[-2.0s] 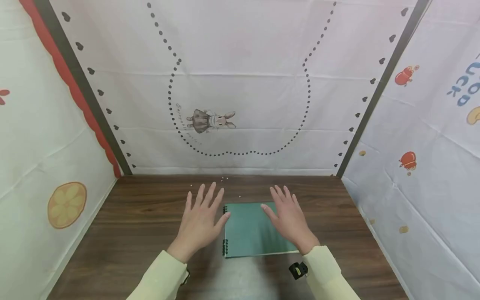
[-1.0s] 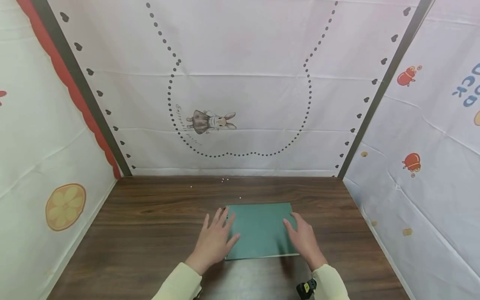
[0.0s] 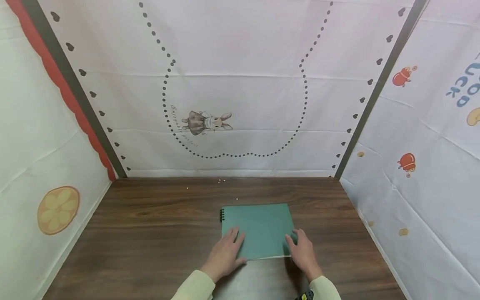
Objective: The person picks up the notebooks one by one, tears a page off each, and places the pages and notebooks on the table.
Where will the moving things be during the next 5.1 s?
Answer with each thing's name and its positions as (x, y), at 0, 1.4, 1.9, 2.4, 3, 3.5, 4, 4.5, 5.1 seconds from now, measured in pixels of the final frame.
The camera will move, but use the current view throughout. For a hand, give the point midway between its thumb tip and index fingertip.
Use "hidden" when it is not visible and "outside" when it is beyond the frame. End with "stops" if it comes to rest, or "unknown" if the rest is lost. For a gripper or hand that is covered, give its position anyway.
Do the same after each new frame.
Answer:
left hand: (236, 244) (236, 246) (235, 242) (232, 242) (231, 238) (229, 236) (225, 236) (221, 235) (214, 232)
right hand: (281, 231) (284, 231) (288, 224) (289, 223) (287, 225) (284, 226) (282, 227) (285, 228) (288, 226)

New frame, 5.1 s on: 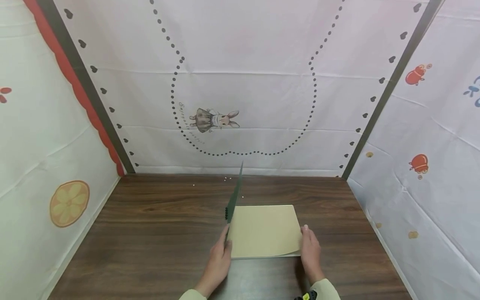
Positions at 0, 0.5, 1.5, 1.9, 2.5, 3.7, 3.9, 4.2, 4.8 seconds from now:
green spiral notebook: (255, 230) (240, 230) (226, 232) (226, 233) (225, 233) (226, 233) (226, 233) (226, 233) hidden
left hand: (220, 230) (200, 223) (136, 229) (140, 238) (159, 237) (214, 229) stops
right hand: (294, 226) (295, 225) (289, 221) (287, 222) (284, 227) (285, 228) stops

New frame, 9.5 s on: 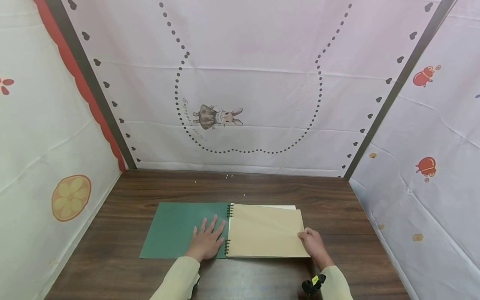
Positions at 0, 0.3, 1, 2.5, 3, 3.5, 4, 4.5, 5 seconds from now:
tan paper page: (268, 232) (268, 232) (270, 232) (271, 231) (275, 231) (277, 230) (283, 231) (272, 230) (256, 237)
right hand: (291, 234) (291, 234) (294, 234) (293, 236) (297, 237) (297, 236) (303, 239) (294, 237) (279, 239)

